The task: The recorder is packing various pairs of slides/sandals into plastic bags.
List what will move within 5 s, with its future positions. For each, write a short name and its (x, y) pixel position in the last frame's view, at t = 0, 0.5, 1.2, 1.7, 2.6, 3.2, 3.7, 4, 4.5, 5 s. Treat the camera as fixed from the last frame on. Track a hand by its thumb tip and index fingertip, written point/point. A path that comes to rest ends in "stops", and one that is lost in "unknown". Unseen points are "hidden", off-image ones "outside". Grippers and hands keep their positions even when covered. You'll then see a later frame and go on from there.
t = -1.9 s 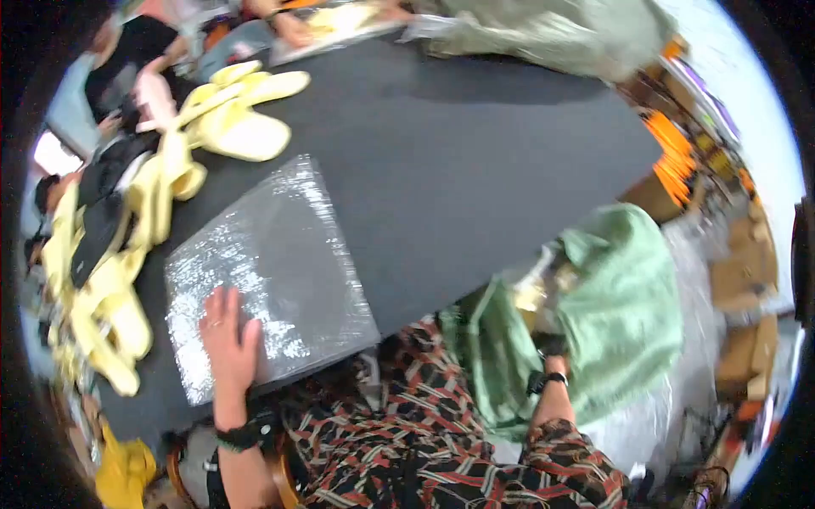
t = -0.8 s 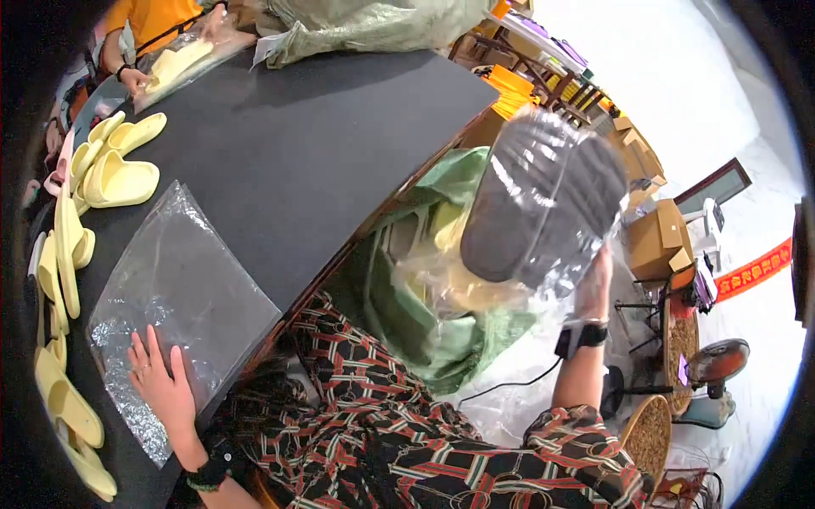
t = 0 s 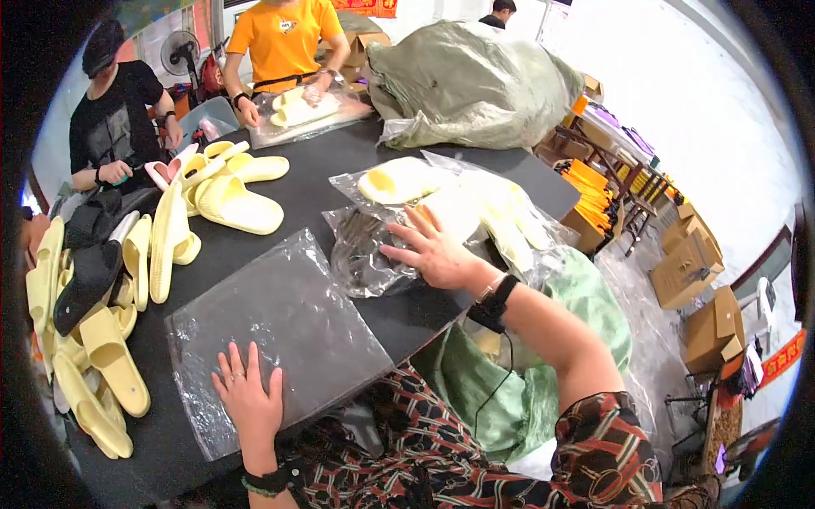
pair of yellow slides: (509, 223) (497, 211) (490, 87) (236, 363) (236, 346) (210, 329) (221, 324) (247, 338) (264, 323) (258, 322)
clear plastic bag: (509, 219) (495, 206) (495, 98) (245, 363) (247, 349) (216, 330) (223, 339) (244, 352) (255, 335) (254, 317)
left hand: (275, 373)/(249, 347) (264, 369)/(245, 347) (273, 377)/(251, 355) (170, 412)/(196, 390) (195, 382)/(183, 360) (154, 347)/(148, 309) (212, 232)/(211, 227) (265, 196)/(266, 152) (175, 372)/(172, 372) (177, 324)/(177, 277)
right hand: (420, 266)/(383, 246) (490, 248)/(490, 172) (556, 122)/(544, 87) (346, 367)/(304, 364) (329, 288)/(329, 272) (294, 302)/(290, 306) outside/(178, 498) (290, 335)/(263, 323) (343, 245)/(339, 217) (337, 253)/(322, 228)

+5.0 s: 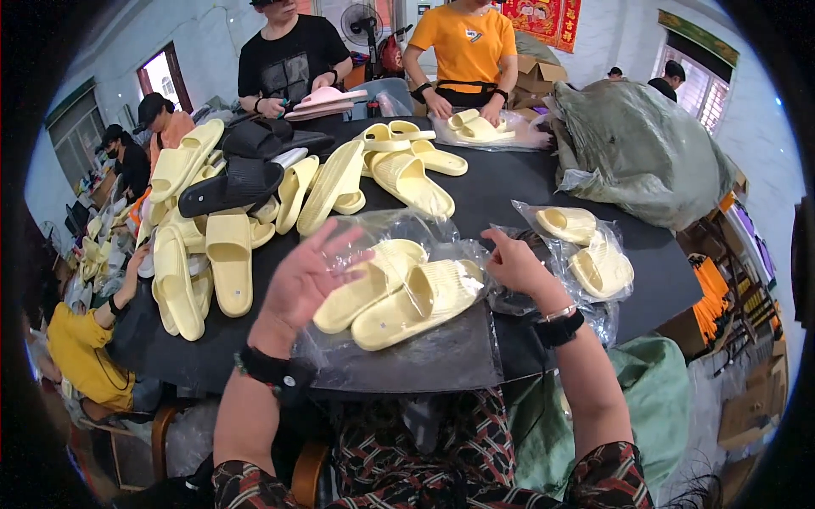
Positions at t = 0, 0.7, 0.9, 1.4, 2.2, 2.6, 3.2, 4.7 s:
pair of yellow slides: (397, 293) (372, 321) (372, 321) (379, 312) (383, 316) (383, 321) (383, 321) (398, 318)
clear plastic bag: (397, 286) (381, 313) (381, 313) (385, 307) (383, 312) stops
left hand: (329, 261)/(339, 222) (284, 270)/(279, 251) (285, 257)/(294, 260) (291, 262)/(302, 271) (293, 322)/(300, 329) (283, 326)/(295, 332) (297, 337)/(309, 340) (341, 312)/(353, 314)
right hand: (490, 263)/(485, 236) (474, 369)/(472, 340) (473, 289)/(485, 266) (468, 226)/(466, 242) (465, 370)/(470, 329) (450, 332)/(458, 294) (478, 331)/(481, 297) (453, 328)/(468, 289)

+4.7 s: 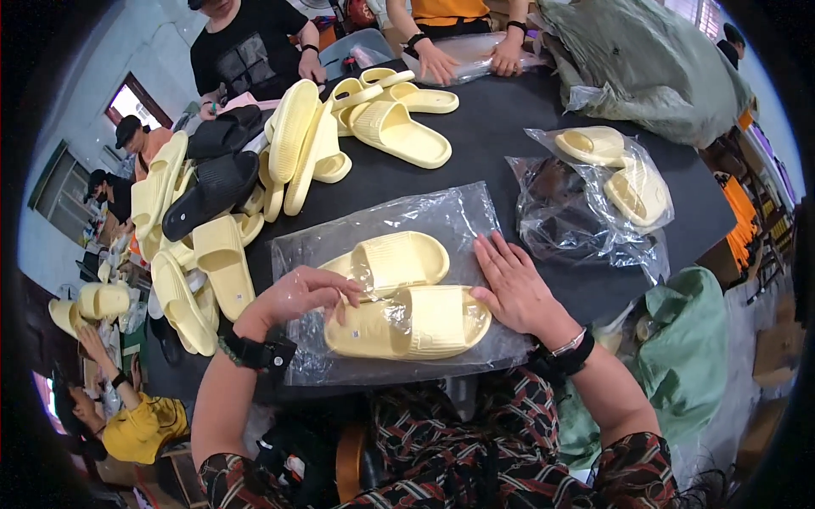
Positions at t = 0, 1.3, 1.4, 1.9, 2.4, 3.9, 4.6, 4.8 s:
pair of yellow slides: (401, 299) (242, 327) (197, 311) (404, 293) (334, 280) (181, 215) (195, 78) (255, 86)
left hand: (342, 298)/(357, 296) (225, 324)/(225, 307) (177, 315)/(175, 296) (439, 246)/(425, 231) (334, 252)/(317, 265) (211, 229)/(187, 204) (207, 92)/(198, 66) (262, 101)/(267, 82)
right hand: (472, 291)/(483, 241) (466, 293)/(477, 242) (468, 297)/(481, 240) (470, 349)/(494, 272) (473, 346)/(501, 270) (478, 355)/(501, 273) (474, 356)/(498, 281) (480, 354)/(507, 280)

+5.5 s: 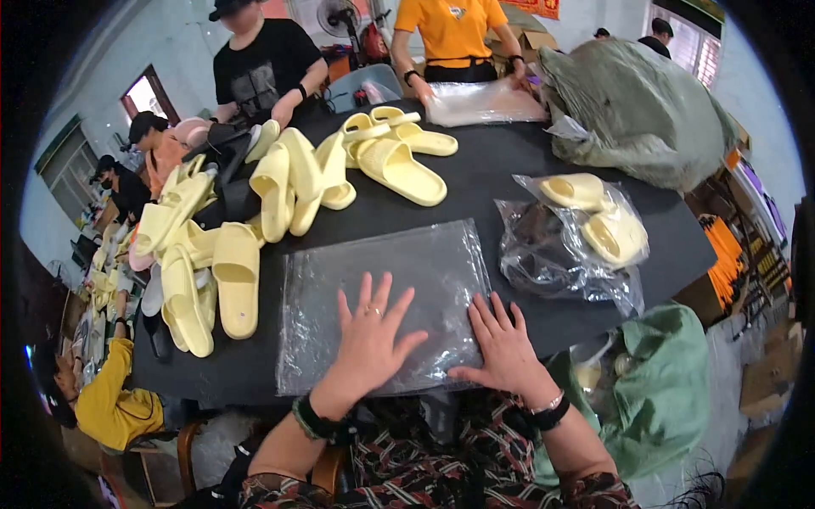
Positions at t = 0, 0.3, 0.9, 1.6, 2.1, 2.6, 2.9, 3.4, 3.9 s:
pair of yellow slides: (599, 218) (599, 218) (601, 197) (617, 233) (569, 140) (387, 324) (389, 321) (396, 318) (387, 319)
clear plastic bag: (592, 220) (592, 220) (596, 201) (615, 240) (574, 140) (392, 317) (395, 317) (391, 313) (387, 313)
left hand: (416, 330)/(403, 287) (423, 349)/(412, 313) unknown
right hand: (452, 373)/(479, 308) (473, 363)/(480, 310) (627, 197)/(622, 195) (614, 229)/(628, 205) (613, 142)/(597, 124) (434, 292)/(390, 303) (465, 285)/(437, 257) (472, 323)/(484, 275) (482, 322)/(490, 283)

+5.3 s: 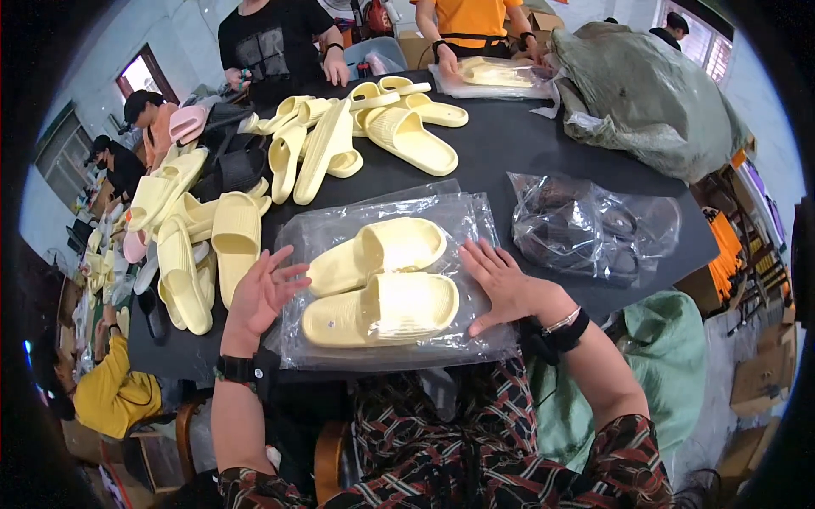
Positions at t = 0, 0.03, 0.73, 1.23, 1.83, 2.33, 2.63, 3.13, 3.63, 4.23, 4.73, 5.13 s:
pair of yellow slides: (381, 284) (381, 284) (391, 284) (376, 290) (194, 281) (415, 269) (387, 260) (284, 256) (342, 291) (273, 130) (279, 154) (279, 154)
left hand: (277, 261)/(292, 250) (276, 260)/(295, 250) (367, 307)/(386, 254) (362, 293)/(373, 275) (179, 302)/(174, 282) (421, 270)/(422, 265) (382, 262)/(384, 259) (271, 261)/(270, 260) (336, 296)/(337, 286) (262, 114)/(259, 95) (277, 248)/(274, 239) (304, 229)/(294, 206)
right hand: (471, 336)/(464, 248) (472, 336)/(464, 247) (471, 334)/(464, 241) (468, 332)/(461, 240) (471, 331)/(468, 239) (446, 351)/(439, 283) (448, 349)/(460, 274) (446, 350)/(461, 274) (447, 349)/(463, 270) (448, 354)/(463, 277) stops

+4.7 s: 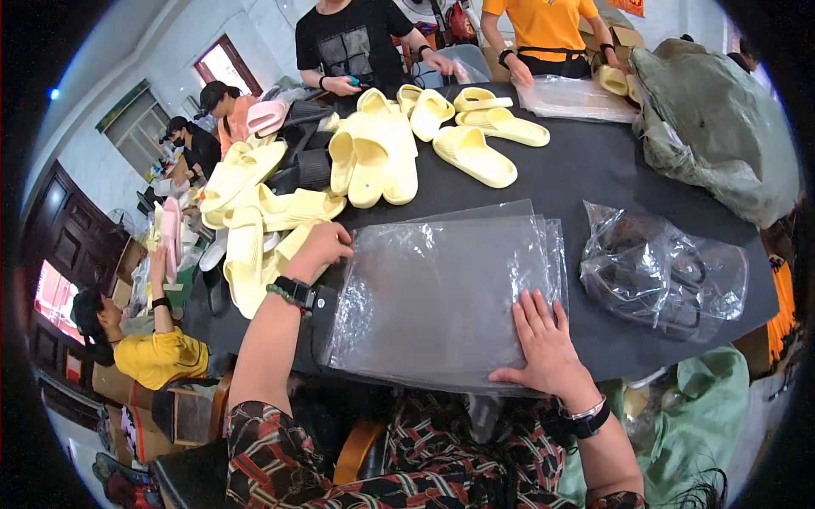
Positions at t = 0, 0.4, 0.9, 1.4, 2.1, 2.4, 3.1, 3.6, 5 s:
black slides in a clear plastic bag: (660, 271) (660, 271) (660, 271) (660, 271) (660, 271) (660, 271) (670, 279) (690, 309) (447, 276)
left hand: (347, 248)/(345, 238) (375, 234)/(368, 210) (369, 221)/(365, 216) (336, 218)/(335, 193) (473, 330)/(465, 285) (484, 349)/(481, 310) (482, 348)/(477, 310) (479, 348)/(475, 309) (318, 299)/(316, 285)
right hand: (493, 377)/(521, 303) (493, 376)/(521, 303) (493, 378)/(519, 304) (490, 379)/(520, 302) (495, 372)/(533, 297) (498, 353)/(537, 295) (643, 328)/(637, 326) (732, 358)/(750, 334) (552, 263)/(484, 249)

